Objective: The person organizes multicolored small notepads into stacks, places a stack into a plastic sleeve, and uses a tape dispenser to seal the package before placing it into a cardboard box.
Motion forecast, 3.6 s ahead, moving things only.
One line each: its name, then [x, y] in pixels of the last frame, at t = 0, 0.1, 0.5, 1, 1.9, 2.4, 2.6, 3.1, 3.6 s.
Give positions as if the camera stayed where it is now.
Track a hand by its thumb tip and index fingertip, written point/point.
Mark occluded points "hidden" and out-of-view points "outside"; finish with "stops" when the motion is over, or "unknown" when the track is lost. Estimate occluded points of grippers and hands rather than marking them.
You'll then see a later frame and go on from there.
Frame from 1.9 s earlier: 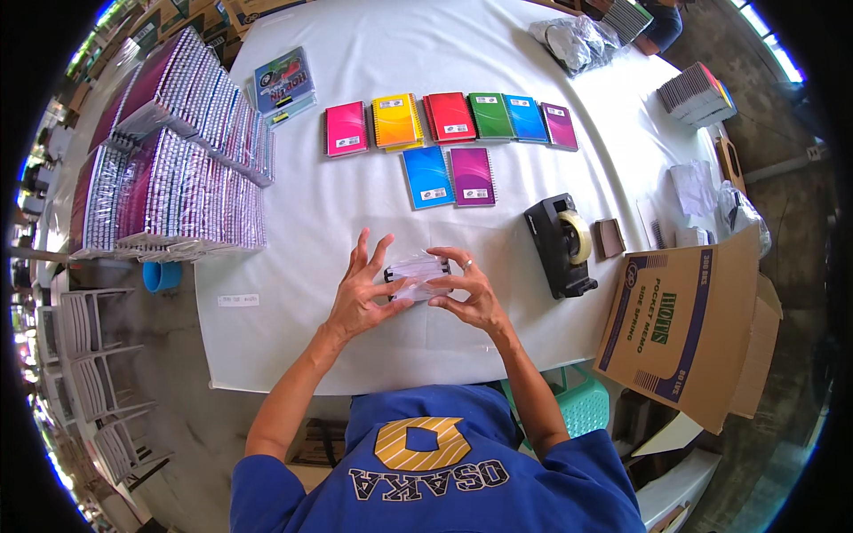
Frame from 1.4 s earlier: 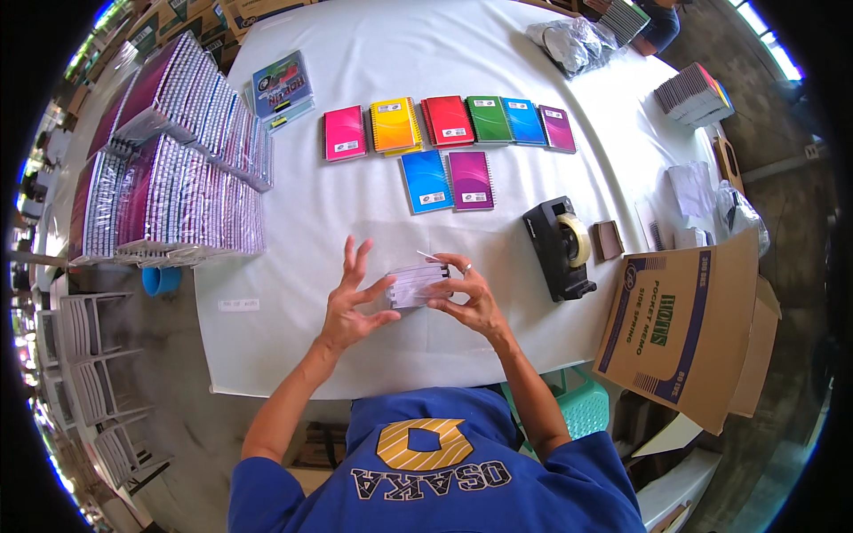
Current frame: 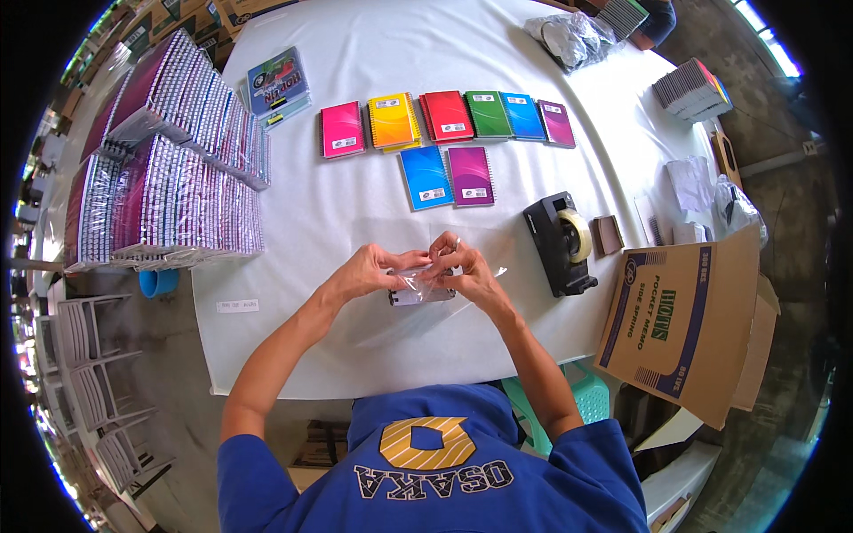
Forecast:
plastic-wrapped notepad bundle: [421, 285] [423, 285] [427, 285] [425, 284] [423, 282] [429, 281] [432, 277] [417, 300] [118, 191]
left hand: [411, 288]/[424, 270] [405, 295]/[420, 265] [400, 308]/[426, 271] unknown
right hand: [430, 287]/[423, 275] [430, 286]/[423, 276] [448, 301]/[427, 287] [596, 271]/[594, 270] [460, 295]/[455, 303] [427, 300]/[422, 310] [436, 297]/[434, 308] [438, 292]/[452, 264] [125, 178]/[173, 135]

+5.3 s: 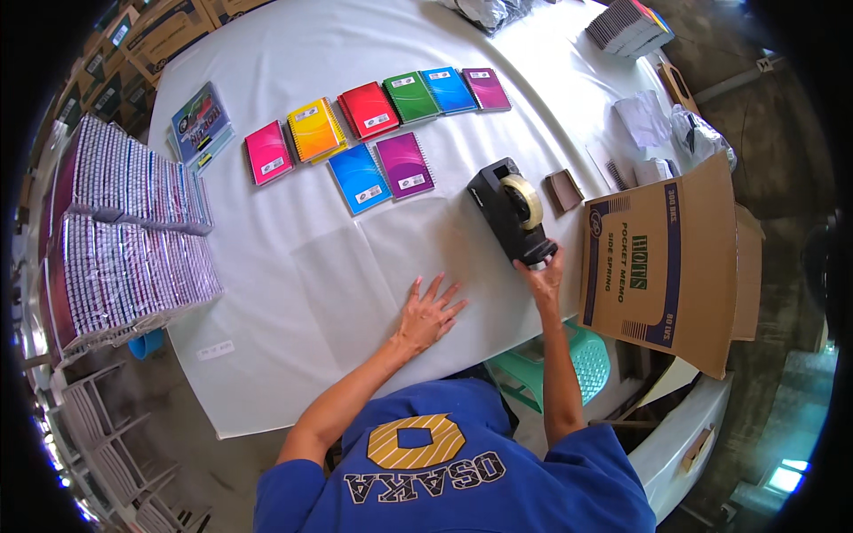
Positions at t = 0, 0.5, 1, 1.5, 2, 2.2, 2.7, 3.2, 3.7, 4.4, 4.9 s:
black tape dispenser: [512, 213] [490, 227] [487, 233] stops
stack of multicolored notepads: hidden hidden hidden hidden hidden hidden hidden [370, 180] [352, 182] [329, 205] [318, 213]
blue spiral notepad: [448, 91] [448, 91] [448, 91] [462, 81] [366, 148] [360, 159] [357, 170] [335, 170] hidden hidden hidden
green spiral notepad: [411, 99] [411, 99] [411, 99] [411, 99] [400, 102] [406, 104] [413, 95] [375, 172] [352, 180] [329, 203] [346, 216]
red spiral notepad: [368, 111] [368, 111] [368, 111] [368, 111] [368, 111] [368, 111] [368, 111] [368, 111] [364, 118] [368, 111] [314, 212]
left hand: [452, 322]/[468, 303] [451, 323]/[470, 306] [401, 290]/[418, 264] [377, 233]/[382, 200] [357, 144]/[362, 139] [348, 156]/[356, 153] [341, 166]/[356, 163] [330, 174]/[365, 163] [329, 178]/[346, 174] [304, 202]/[325, 195] [305, 220]/[315, 202]
right hand: [512, 262]/[540, 239] [482, 290]/[517, 261] [469, 95]/[474, 94] [468, 85]/[477, 84] [409, 109]/[429, 102] [417, 111]/[433, 104] [417, 106]/[433, 101] [365, 155]/[357, 158] [370, 107]/[384, 97] [378, 108]/[380, 96] [278, 177]/[271, 172]

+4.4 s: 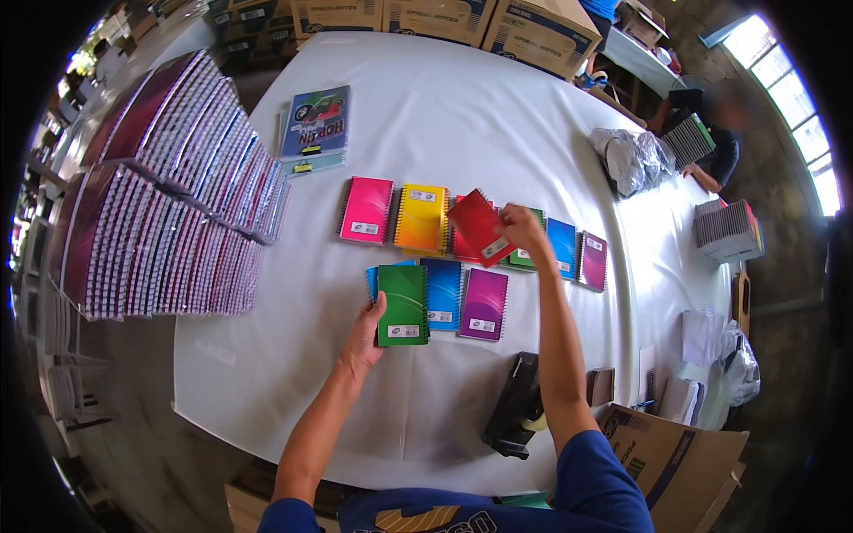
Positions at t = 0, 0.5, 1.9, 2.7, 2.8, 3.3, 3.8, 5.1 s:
stack of multicolored notepads: [400, 304] [387, 311] [338, 304] [399, 305] [405, 301] [414, 295] [356, 292] [357, 309]
green spiral notepad: [401, 304] [412, 334] hidden hidden hidden hidden hidden hidden
red spiral notepad: [481, 228] [385, 308] hidden hidden hidden hidden hidden hidden
yellow spiral notepad: [421, 217] [421, 217] [340, 304] [428, 299] [433, 296] hidden hidden hidden
pink spiral notepad: [367, 209] [367, 209] [358, 216] [396, 308] [402, 303] hidden hidden hidden
green spiral notepad: [528, 240] [528, 240] [528, 240] [520, 235] [523, 236] [415, 295] [355, 294] [355, 312]
yellow spiral notepad: hidden hidden [417, 219] [417, 219] [417, 219] [417, 219] [425, 213] [486, 196]
left hand: [379, 291]/[400, 289] [372, 315]/[388, 295] [306, 303]/[336, 294] [387, 311]/[395, 290] [391, 304]/[399, 287] [399, 297]/[416, 280] [345, 301]/[353, 282] [345, 320]/[352, 295]
right hand: [492, 231]/[498, 219] [368, 254]/[365, 242] [359, 194]/[354, 181] [513, 234]/[540, 231] [518, 236]/[543, 236] [426, 279]/[450, 272] [444, 221]/[455, 216] [483, 214]/[469, 212]

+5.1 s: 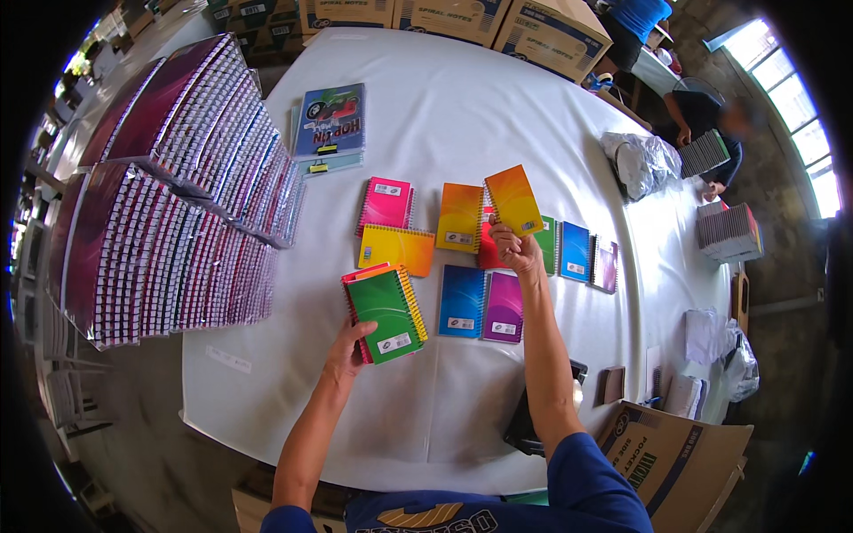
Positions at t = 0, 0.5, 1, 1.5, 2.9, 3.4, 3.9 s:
stack of multicolored notepads: [384, 313] [389, 311] [451, 224] [460, 244] [370, 327] [402, 296] [404, 296]
green spiral notepad: [384, 316] [391, 311] [453, 222] [468, 243] hidden hidden hidden
yellow spiral notepad: [513, 201] [518, 223] [512, 236] [517, 284] [369, 328] [402, 296] [405, 296]
yellow spiral notepad: [397, 251] [397, 251] [397, 251] [397, 251] [416, 229] [444, 225] [444, 225]
red spiral notepad: [490, 244] [490, 244] [490, 244] [490, 244] [490, 244] [490, 228] [493, 226]
left hand: [373, 324]/[377, 298] [378, 320]/[383, 298] [442, 223]/[442, 212] [453, 245]/[454, 227] [345, 340]/[359, 310] [378, 305]/[391, 282] [381, 303]/[395, 282]
right hand: [508, 218]/[495, 216] [507, 238]/[497, 231] [502, 246]/[490, 245] [532, 253]/[516, 242] [431, 218]/[442, 213] [474, 258]/[493, 233] [484, 255]/[490, 240]

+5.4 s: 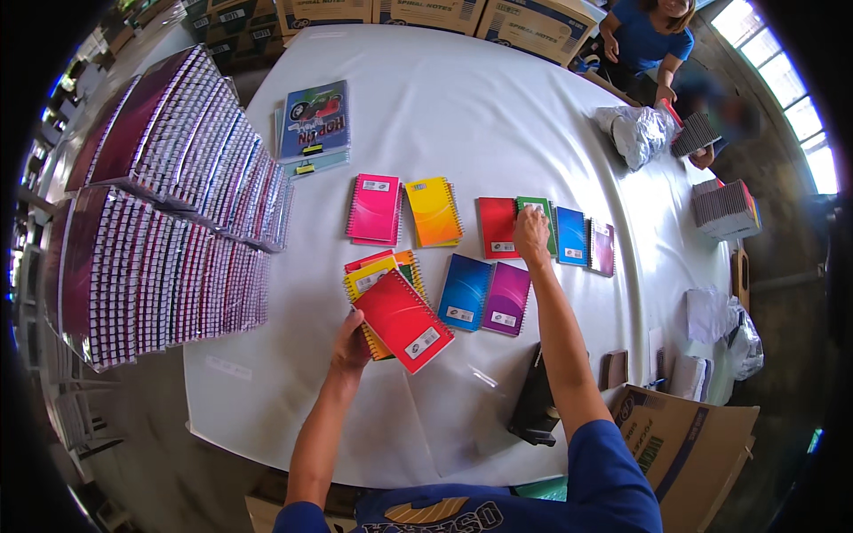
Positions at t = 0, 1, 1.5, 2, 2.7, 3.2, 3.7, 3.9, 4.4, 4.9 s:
stack of multicolored notepads: [395, 313] [384, 316] [448, 323] [460, 325] [451, 411] [424, 419] [423, 432] stops
red spiral notepad: [404, 321] [393, 322] [474, 356] [489, 357] hidden hidden hidden hidden hidden hidden
pink spiral notepad: [375, 208] [367, 223] [441, 326] [454, 328] hidden hidden hidden hidden hidden hidden
blue spiral notepad: [572, 236] [572, 236] [572, 236] [579, 235] [460, 425] hidden hidden hidden hidden hidden
left hand: [355, 313]/[376, 289] [346, 309]/[370, 294] [400, 315]/[429, 302] [415, 320]/[440, 304] [428, 433]/[427, 359] [418, 436]/[393, 363] [410, 438]/[396, 383] [398, 450]/[395, 386] [421, 433]/[427, 357] [420, 436]/[437, 367]
right hand: [516, 223]/[525, 213] [364, 230]/[362, 227] [491, 251]/[475, 241] [575, 227]/[591, 225] [462, 411]/[471, 363] [409, 429]/[439, 378] [414, 441]/[436, 401] [414, 438]/[433, 397] stops

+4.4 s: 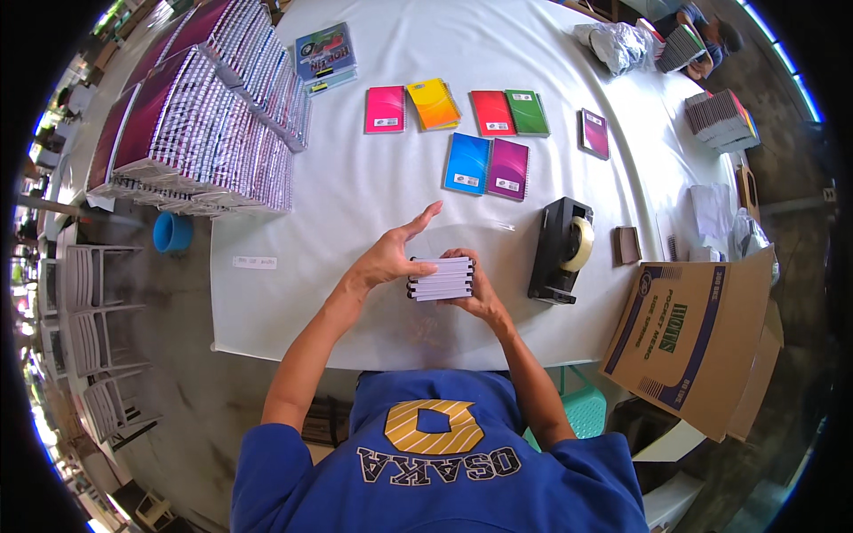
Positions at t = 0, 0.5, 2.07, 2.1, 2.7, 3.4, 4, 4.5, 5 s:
clear plastic sheet: [440, 286] [440, 286] [440, 286] [440, 286] [440, 286] [450, 288] [457, 282] [452, 282] [427, 276]
left hand: [438, 274]/[437, 204] [437, 283]/[447, 211] [413, 284]/[400, 251] [420, 284]/[403, 250] [432, 288]/[411, 261] [490, 264]/[541, 259] [486, 297]/[476, 256] [479, 291]/[470, 261] [436, 302]/[427, 273]
right hand: [436, 307]/[450, 255] [437, 303]/[452, 252] [446, 273]/[467, 263] [449, 272]/[467, 263] [465, 274]/[468, 262] [507, 319]/[522, 307] [496, 316]/[505, 320] [493, 297]/[497, 295] [462, 301]/[450, 287]

